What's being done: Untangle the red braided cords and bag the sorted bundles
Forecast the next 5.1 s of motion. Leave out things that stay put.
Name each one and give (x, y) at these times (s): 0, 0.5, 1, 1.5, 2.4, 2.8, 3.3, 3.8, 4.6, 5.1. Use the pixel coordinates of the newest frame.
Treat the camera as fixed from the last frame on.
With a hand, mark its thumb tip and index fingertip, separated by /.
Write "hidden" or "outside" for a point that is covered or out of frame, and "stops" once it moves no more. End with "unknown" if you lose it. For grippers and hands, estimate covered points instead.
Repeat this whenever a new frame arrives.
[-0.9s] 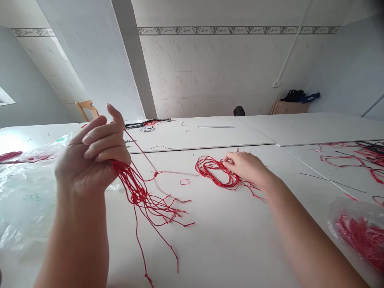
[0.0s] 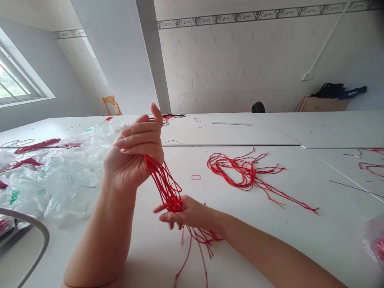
bundle of red cords: (170, 197) (183, 166) (176, 153) (179, 153) (148, 173) (187, 176) (196, 176) (196, 177) (197, 177) (197, 181)
left hand: (151, 123)/(150, 100) (122, 114)/(114, 84) (107, 104)/(95, 107) (97, 101)/(93, 128) (141, 119)/(134, 111) (193, 136)/(205, 134) (204, 140)/(223, 146) (202, 138)/(226, 152) (199, 142)/(222, 145) (202, 146)/(223, 150)
right hand: (158, 219)/(156, 220) (205, 175)/(205, 177) (216, 167)/(217, 170) (220, 160)/(223, 169) (228, 153)/(221, 165) (222, 146)/(218, 159) (214, 151)/(211, 158) (208, 157)/(208, 166) (230, 141)/(227, 152) (202, 166)/(205, 170)

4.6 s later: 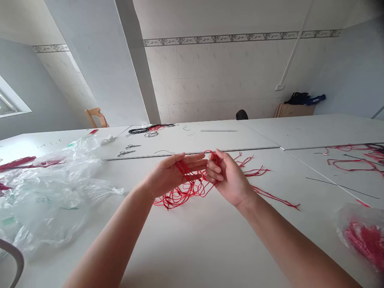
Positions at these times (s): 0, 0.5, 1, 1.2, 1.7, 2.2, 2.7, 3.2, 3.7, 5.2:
bundle of red cords: (185, 187) (185, 191) (184, 184) (180, 184) (182, 188) (185, 191) (187, 188) (190, 189) (191, 191) (203, 184)
left hand: (186, 153)/(207, 155) (189, 157)/(208, 159) (167, 145)/(187, 146) (138, 135)/(154, 126) (176, 145)/(195, 145) (191, 155)/(210, 156) (181, 149)/(202, 150) (185, 151)/(206, 153) (187, 149)/(210, 157) (199, 158)/(209, 170)
right hand: (214, 150)/(212, 161) (189, 176)/(193, 179) (218, 149)/(218, 153) (230, 143)/(229, 146) (202, 159)/(202, 170) (190, 172)/(193, 178) (202, 158)/(212, 172) (205, 160)/(210, 167) (186, 177)/(192, 180) (214, 147)/(200, 161)

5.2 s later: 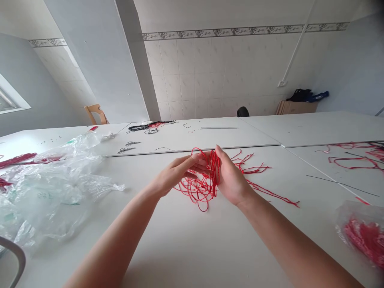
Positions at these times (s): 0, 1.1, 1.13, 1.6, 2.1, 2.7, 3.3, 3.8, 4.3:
bundle of red cords: (203, 181) (201, 189) (201, 191) (197, 202) (152, 169) (150, 181) (153, 184) (157, 188) (157, 186)
loose tangle of red cords: (241, 168) (241, 168) (241, 168) (241, 168) (241, 168) (241, 168) (231, 168) (233, 179) (234, 179)
left hand: (199, 155)/(209, 167) (213, 175)/(216, 178) (214, 176)/(216, 180) (212, 171)/(202, 183) (125, 125)/(117, 127) (119, 126)/(120, 117) (121, 123)/(127, 125) (134, 124)/(134, 126) (137, 124)/(134, 125)
right hand: (215, 144)/(200, 158) (201, 158)/(196, 165) (200, 159)/(196, 166) (202, 158)/(211, 178) (228, 141)/(220, 146) (212, 178)/(211, 179) (246, 135)/(244, 139) (234, 157)/(235, 160) (237, 173)/(244, 175)

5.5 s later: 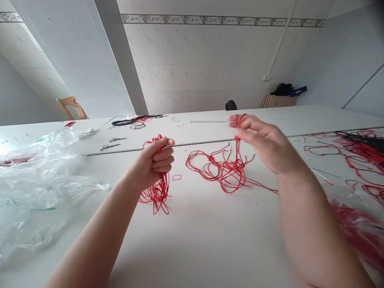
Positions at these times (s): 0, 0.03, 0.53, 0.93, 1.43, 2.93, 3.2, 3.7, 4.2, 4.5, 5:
bundle of red cords: (157, 189) (159, 189) (166, 187) (162, 186) (152, 178) (149, 179) (146, 178) (142, 173) (157, 179) (167, 184) (171, 178)
loose tangle of red cords: (221, 170) (221, 170) (221, 170) (221, 170) (216, 171) (231, 172) stops
single red braided cord: (238, 142) (230, 144) (194, 164) (190, 167) (173, 157) (175, 164) (174, 154) (230, 148) (189, 183) (180, 195) (183, 206)
left hand: (170, 138)/(170, 146) (175, 141)/(176, 149) (194, 156)/(189, 164) (183, 146)/(180, 158) (159, 133)/(158, 143) (141, 126)/(141, 132) (125, 121)/(124, 125) (133, 121)/(160, 138) unknown
right hand: (236, 132)/(237, 141) (229, 137)/(230, 145) (197, 157)/(195, 165) (223, 176)/(216, 172) (205, 162)/(216, 166) (195, 176)/(194, 180) (214, 166)/(213, 168) (232, 127)/(219, 128) (193, 157)/(185, 142) (186, 166)/(183, 146) (186, 167)/(186, 151)

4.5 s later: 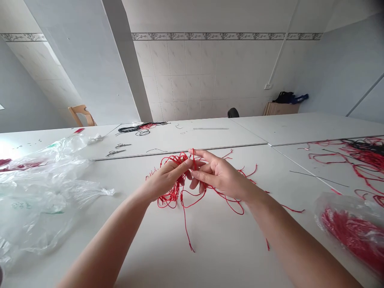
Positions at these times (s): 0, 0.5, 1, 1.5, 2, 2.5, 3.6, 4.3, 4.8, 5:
bundle of red cords: (172, 189) (176, 184) (182, 184) (184, 185) (188, 191) (184, 190) (133, 188) (132, 188) (134, 189) (137, 190)
single red braided cord: (185, 200) (187, 211) hidden hidden hidden hidden hidden hidden hidden hidden
single red braided cord: hidden hidden hidden hidden hidden hidden hidden (238, 175) (242, 144) (242, 146)
left hand: (195, 160)/(193, 184) (184, 148)/(194, 155) (186, 149)/(198, 147) (191, 159)/(202, 153) (182, 148)/(199, 149) (185, 147)/(196, 154) (99, 129)/(85, 104) (99, 125)/(88, 111) (105, 123)/(99, 124) (117, 127)/(111, 128)
right hand: (191, 172)/(188, 153) (190, 173)/(190, 158) (187, 168)/(189, 176) (190, 164)/(187, 176) (188, 168)/(193, 184) (184, 167)/(196, 182) (208, 176)/(207, 179) (240, 176)/(237, 176) (259, 121)/(253, 130) (257, 121)/(252, 129)

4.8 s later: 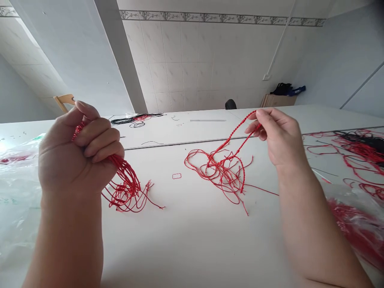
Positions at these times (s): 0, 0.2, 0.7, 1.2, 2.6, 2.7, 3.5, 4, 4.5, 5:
bundle of red cords: (126, 182) (130, 183) (162, 193) (171, 181) (145, 178) (144, 177) (144, 174) (160, 177) (171, 179) (176, 181)
single red braided cord: (240, 134) (241, 136) (233, 131) (227, 138) (166, 156) (164, 155) (222, 132) (239, 133) (214, 141) (191, 162)
left hand: (88, 109)/(79, 110) (103, 115)/(95, 115) (193, 152)/(196, 161) (214, 173)/(215, 171) (149, 129)/(148, 138) (145, 127)/(144, 137) (159, 134)/(167, 146) (168, 138)/(187, 146) (183, 152)/(201, 152) (195, 153)/(207, 158)
right hand: (259, 110)/(252, 119) (257, 109)/(251, 119) (257, 109)/(241, 119) (247, 114)/(229, 125) (180, 175)/(175, 170) (178, 176)/(175, 173) (264, 106)/(260, 120) (275, 105)/(257, 104) (215, 138)/(204, 129) (194, 164)/(185, 152)

